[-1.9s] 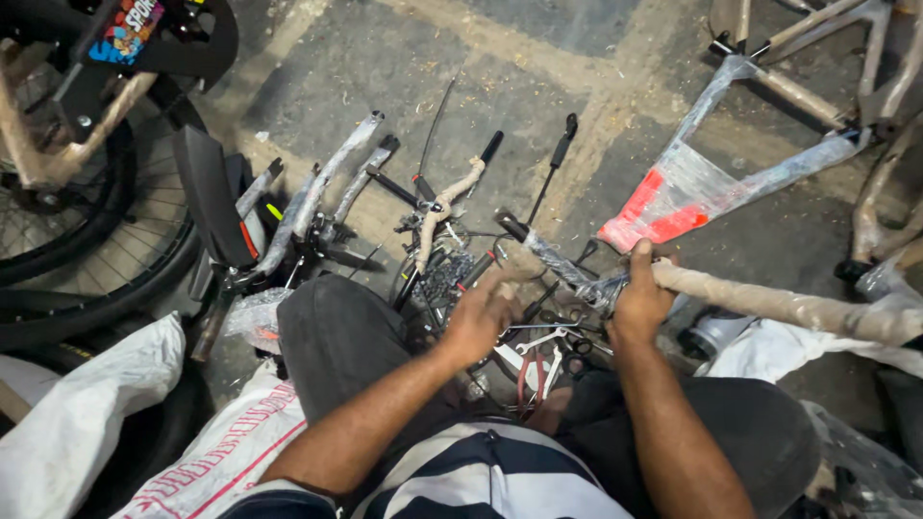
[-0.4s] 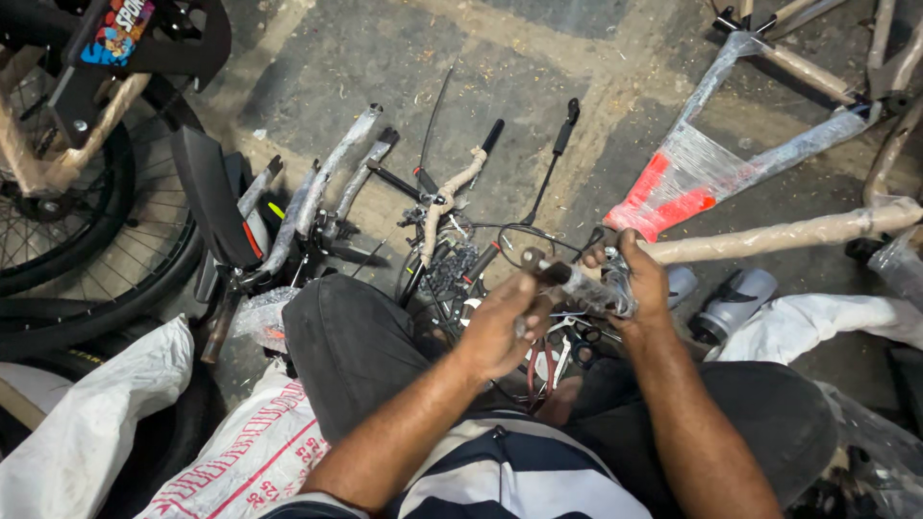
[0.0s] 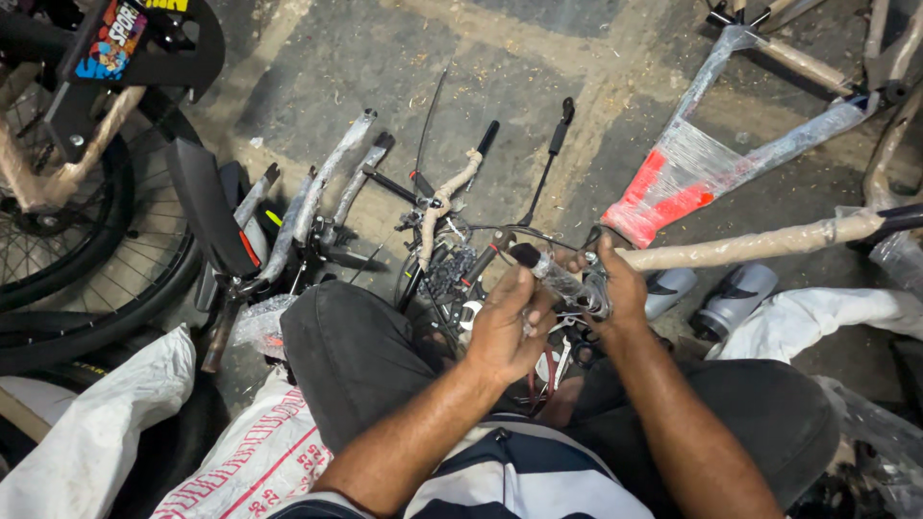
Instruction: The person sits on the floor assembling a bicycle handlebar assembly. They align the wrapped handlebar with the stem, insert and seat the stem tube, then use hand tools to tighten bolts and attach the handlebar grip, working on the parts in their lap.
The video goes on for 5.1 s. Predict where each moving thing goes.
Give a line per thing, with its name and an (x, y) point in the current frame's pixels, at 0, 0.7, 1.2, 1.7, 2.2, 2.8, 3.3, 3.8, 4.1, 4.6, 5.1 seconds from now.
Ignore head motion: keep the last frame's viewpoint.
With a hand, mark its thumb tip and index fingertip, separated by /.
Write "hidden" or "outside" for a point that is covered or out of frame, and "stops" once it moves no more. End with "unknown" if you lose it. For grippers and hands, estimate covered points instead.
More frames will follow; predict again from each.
paper-wrapped handlebar with black stem: (614, 262) (600, 268) (578, 282) (621, 264) (623, 268) (623, 271) (624, 275) (618, 265) (627, 263) (639, 256) (637, 261)
clear plastic wrap piece: (560, 278) (541, 286) (515, 356) (525, 295) (535, 295) (528, 280) (535, 281) (543, 293) (542, 313) (575, 269) (559, 285)
left hand: (524, 272)/(549, 266) (511, 271)/(516, 268) (531, 281)/(540, 288) (456, 278)/(465, 279) (503, 284)/(502, 274) (498, 273)/(484, 277) (526, 303)/(519, 304) (524, 272)/(518, 280) (526, 265)/(510, 285) (547, 293)/(539, 259) (548, 284)/(541, 281)
right hand: (610, 237)/(591, 252) (599, 243)/(582, 257) (550, 280)/(549, 282) (591, 246)/(600, 252) (597, 246)/(605, 255) (602, 244)/(606, 255) (600, 244)/(605, 251) (594, 243)/(602, 249) (594, 252)/(600, 254) (636, 227)/(622, 237) (615, 236)/(619, 244)

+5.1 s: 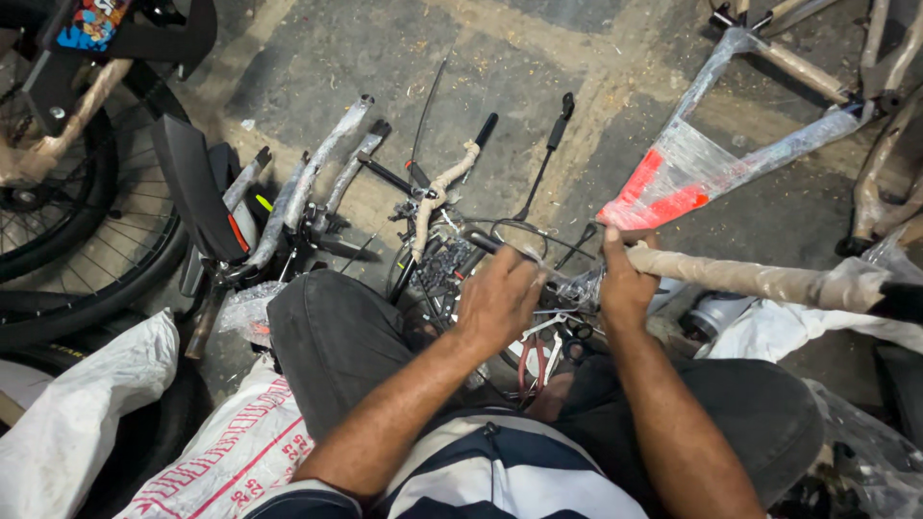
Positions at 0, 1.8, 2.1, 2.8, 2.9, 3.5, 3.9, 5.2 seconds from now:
paper-wrapped handlebar with black stem: (635, 259) hidden hidden (547, 251) (541, 255) (534, 274) (524, 317) (558, 211)
clear plastic wrap piece: (555, 281) outside hidden hidden hidden hidden hidden hidden
left hand: (545, 280)/(538, 276) outside outside (97, 354)/(39, 346) (311, 326)/(290, 295) (398, 332)/(374, 317) (450, 339)/(454, 311) outside

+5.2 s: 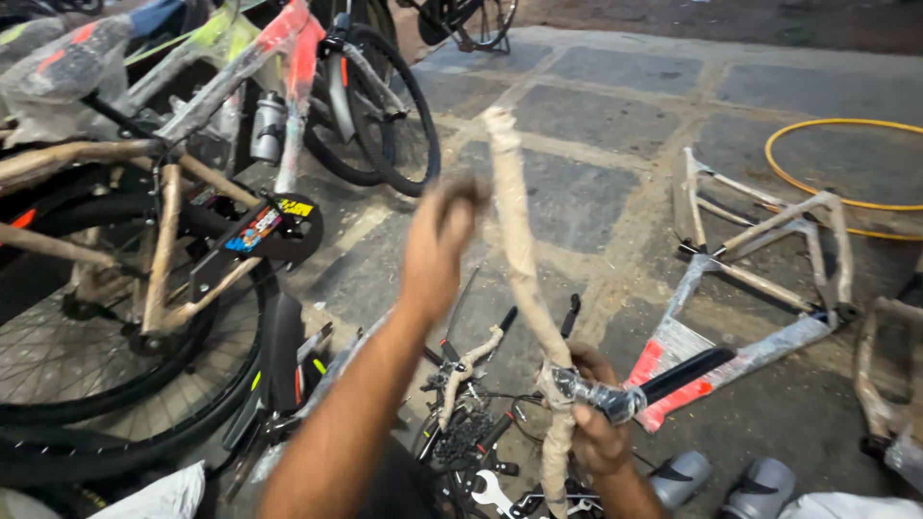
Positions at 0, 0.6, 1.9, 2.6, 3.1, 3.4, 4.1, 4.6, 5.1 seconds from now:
paper-wrapped handlebar with black stem: (560, 382) (619, 384) (582, 369) (575, 381) (567, 382) (561, 384) (563, 383) (557, 380) (555, 376)
left hand: (468, 209)/(473, 185) (657, 233)/(643, 247) (441, 176)/(421, 162) (503, 283)/(509, 280) (486, 303)/(487, 270) (449, 277)/(466, 257) (388, 251)/(419, 262) (388, 230)/(397, 209) (441, 259)/(471, 257)
right hand: (580, 412)/(569, 345) (623, 427)/(644, 357) (577, 399)/(588, 340) (588, 401)/(590, 343) (570, 397)/(578, 350) (545, 403)/(568, 353) (544, 415)/(560, 366) (540, 417)/(557, 362) (542, 413)/(565, 361)

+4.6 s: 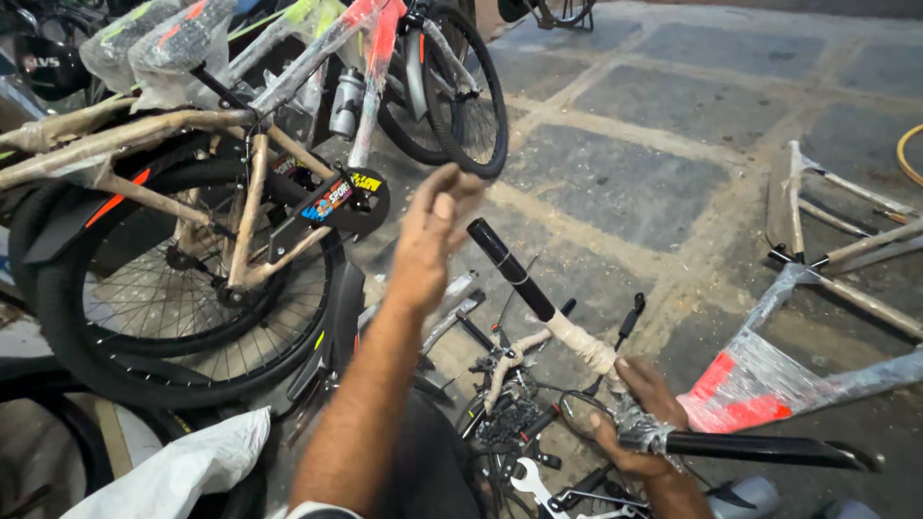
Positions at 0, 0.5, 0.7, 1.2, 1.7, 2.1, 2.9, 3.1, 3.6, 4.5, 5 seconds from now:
paper-wrapped handlebar with black stem: (617, 382) (617, 378) (614, 376) (595, 375) (608, 383) (527, 403) (517, 405) (524, 410) (517, 364) (532, 363) (558, 350)
black brake lever: hidden hidden hidden hidden hidden hidden (609, 515) (613, 488) hidden hidden (686, 496)
left hand: (457, 210)/(468, 189) (508, 244)/(539, 244) (573, 303)/(575, 288) (597, 373)/(590, 351) (624, 392)/(625, 360) (550, 417)/(556, 396) (539, 408)/(556, 394) (537, 410)/(549, 402) (563, 372)/(546, 351) (561, 371)/(549, 345) (575, 350)/(571, 330)
right hand: (595, 417)/(620, 363) (598, 414)/(629, 363) (593, 410)/(627, 360) (611, 410)/(616, 353) (614, 439)/(636, 401) outside/(571, 514) (625, 508)/(625, 506) (634, 506)/(625, 500) outside (534, 515)/(533, 493) (691, 498)/(678, 504)

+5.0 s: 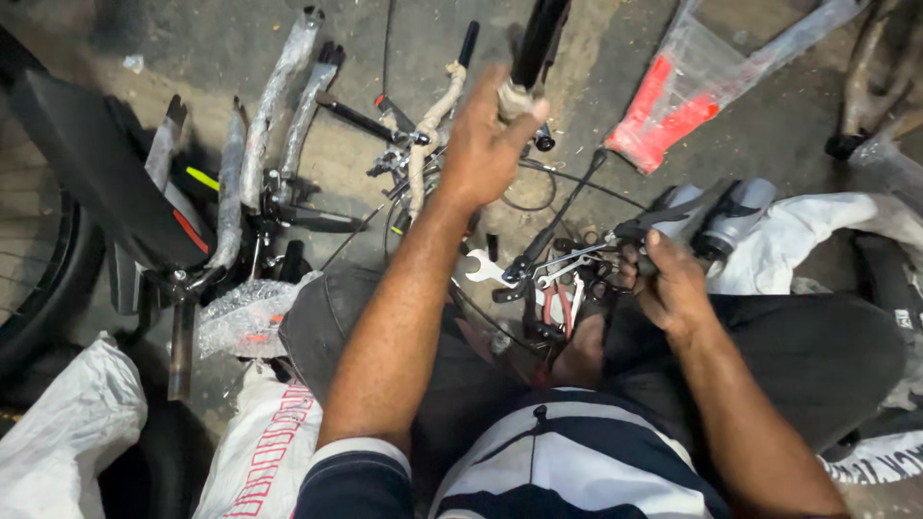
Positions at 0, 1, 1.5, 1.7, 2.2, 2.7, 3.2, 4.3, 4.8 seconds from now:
paper-wrapped handlebar with black stem: (508, 115) (519, 184) (539, 172) (534, 167) (525, 151) (532, 151) (574, 179) (592, 221) (597, 237)
black brake lever: hidden hidden hidden hidden (579, 237) (646, 225) (746, 228) (782, 228) (772, 274)
black brake lever: (646, 231) (572, 263) hidden hidden hidden hidden hidden hidden hidden
left hand: (540, 111)/(517, 76) (581, 183)/(558, 168) (597, 166)/(553, 167) (593, 158)/(554, 159) (582, 130)/(548, 141) (588, 139)/(551, 146) (625, 183)/(587, 176) (659, 247)/(660, 224) (655, 270)/(661, 244)
right hand: (653, 232)/(636, 239) (550, 274)/(545, 272) (517, 316)/(498, 301) (496, 311)/(482, 295) (611, 220)/(602, 230) (671, 243)/(628, 220) (776, 257)/(721, 230) (698, 261)/(710, 247) (702, 310)/(730, 288)

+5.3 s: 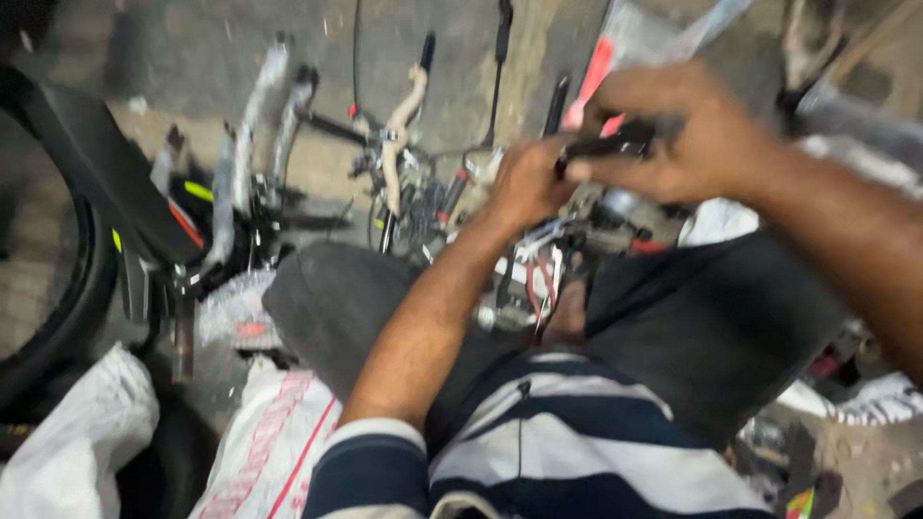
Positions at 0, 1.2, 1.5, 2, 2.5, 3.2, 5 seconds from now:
paper-wrapped handlebar with black stem: (541, 173) (504, 185) (458, 163) (411, 155) (408, 155) (414, 156) hidden
black brake lever: (613, 144) (548, 133) (494, 118) (452, 112) (443, 102) (450, 102) hidden
left hand: (578, 173)/(580, 146) (525, 169)/(522, 130) (480, 155)/(463, 139) (446, 136)/(428, 116) (431, 130)/(412, 120) (435, 135)/(416, 118) unknown
right hand: (585, 177)/(598, 123) (534, 164)/(527, 143) (517, 154)/(513, 131) (527, 324)/(528, 312) (564, 253)/(568, 248) (519, 315)/(520, 307) outside

